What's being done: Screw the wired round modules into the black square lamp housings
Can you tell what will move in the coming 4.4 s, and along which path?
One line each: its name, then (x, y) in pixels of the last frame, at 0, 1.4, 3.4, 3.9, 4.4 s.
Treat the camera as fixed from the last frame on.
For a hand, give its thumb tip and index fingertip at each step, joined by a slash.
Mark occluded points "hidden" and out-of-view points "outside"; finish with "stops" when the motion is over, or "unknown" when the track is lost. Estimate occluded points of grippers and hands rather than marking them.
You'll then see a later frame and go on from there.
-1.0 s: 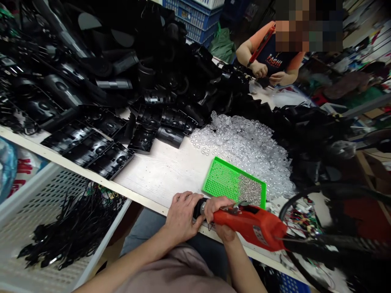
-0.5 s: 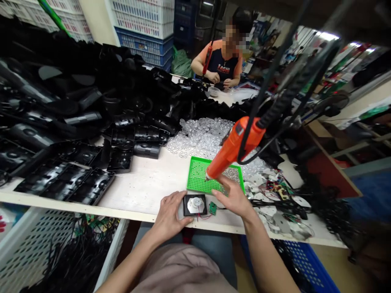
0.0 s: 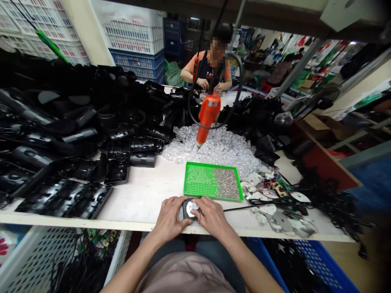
wired round module with green board and black cord: (192, 209) (132, 248) hidden hidden hidden
left hand: (190, 220)/(189, 198) (116, 240)/(131, 233) (171, 165)/(172, 163) (170, 171)/(167, 165) (168, 174)/(167, 168)
right hand: (193, 208)/(192, 202) (235, 232)/(227, 228) unknown

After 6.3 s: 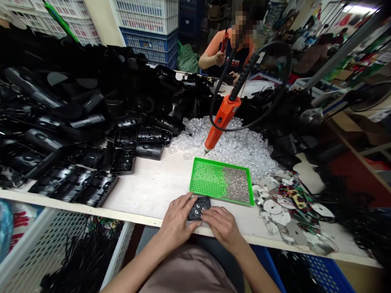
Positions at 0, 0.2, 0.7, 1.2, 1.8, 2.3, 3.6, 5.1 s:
black square housing: (199, 208) (198, 207) (194, 203) (195, 201) (193, 199) (193, 199) (193, 199) (199, 208)
small clear plastic lens: (198, 211) (198, 208) (209, 201) (209, 201) (209, 201) hidden hidden hidden
wired round module with green board and black cord: hidden hidden hidden (310, 194) (341, 198) (375, 186) (218, 214) (200, 207)
left hand: (196, 220)/(197, 198) (193, 217)/(199, 200) (193, 212)/(201, 200) (227, 215)/(245, 208) (306, 196)/(304, 192) (341, 179)/(330, 176) (224, 211)/(225, 200) (195, 216)/(194, 196)
right hand: (208, 219)/(200, 216) (208, 214)/(200, 210) (248, 215)/(241, 205) (355, 196)/(341, 190) outside outside unknown

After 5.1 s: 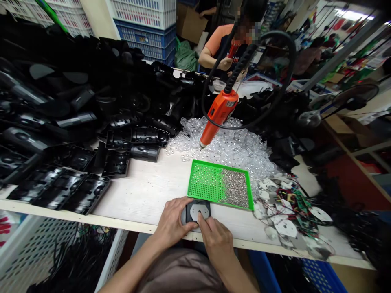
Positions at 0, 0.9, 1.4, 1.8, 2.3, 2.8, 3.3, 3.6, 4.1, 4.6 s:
left hand: (193, 222)/(193, 201) (192, 210)/(192, 200) (192, 208)/(191, 198) (191, 209)/(191, 198) (189, 211)/(191, 200) (190, 211)/(191, 199) (193, 211)/(193, 201) (190, 211)/(194, 200) (188, 210)/(194, 200) (192, 219)/(198, 204)
right hand: (205, 223)/(199, 214) (202, 222)/(197, 212) (242, 233)/(234, 232) (195, 255)/(196, 240) unknown

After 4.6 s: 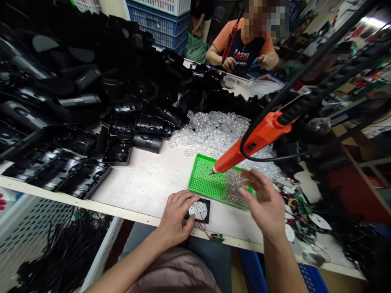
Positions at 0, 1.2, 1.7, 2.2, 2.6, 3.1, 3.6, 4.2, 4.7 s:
orange electric screwdriver: (252, 142) (251, 153) (238, 159) (283, 168) (254, 197) (250, 205) (246, 181) (243, 164) (282, 189)
left hand: (191, 213)/(199, 199) (197, 209)/(200, 202) stops
right hand: (238, 189)/(247, 168) (229, 157)/(231, 144) (226, 166)/(217, 154) (263, 174)/(236, 149) (241, 209)/(224, 174) (232, 215)/(218, 189) unknown

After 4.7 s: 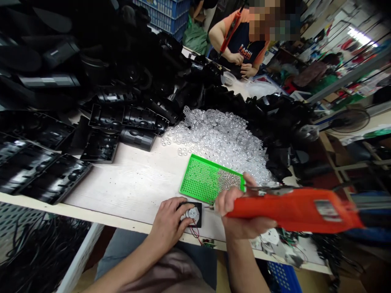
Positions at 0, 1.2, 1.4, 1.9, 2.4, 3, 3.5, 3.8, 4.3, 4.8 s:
orange electric screwdriver: (287, 208) (260, 238) (273, 193) (244, 172) (284, 192) (229, 223) (250, 217) (250, 220) (249, 227) (252, 228)
left hand: (190, 215)/(193, 206) (190, 216)/(194, 207) (189, 215)/(189, 203) (189, 215)/(186, 202) (191, 217)/(188, 204) (190, 216)/(189, 204) (189, 222)/(188, 206) (186, 216)/(188, 215) (185, 216)/(187, 217) (187, 226)/(184, 207)
right hand: (278, 224)/(247, 175) (252, 241)/(226, 194) (256, 201)/(242, 169) (230, 180)/(223, 165) (275, 206)/(238, 166) (213, 242)/(198, 196) (244, 238)/(215, 187) (243, 243)/(212, 191) (240, 247)/(209, 194) (244, 250)/(213, 195)

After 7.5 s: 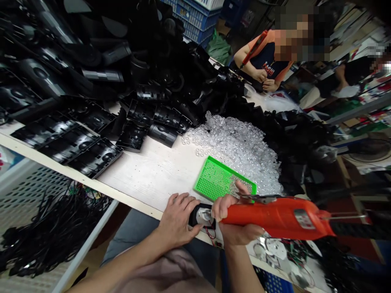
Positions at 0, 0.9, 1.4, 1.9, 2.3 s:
orange electric screwdriver: (273, 217) (257, 230) (244, 230) (249, 182) (243, 141)
right hand: (264, 234)/(239, 184) (239, 244)/(225, 199) (226, 235)/(211, 219) (256, 220)/(233, 189) (205, 213)/(205, 205)

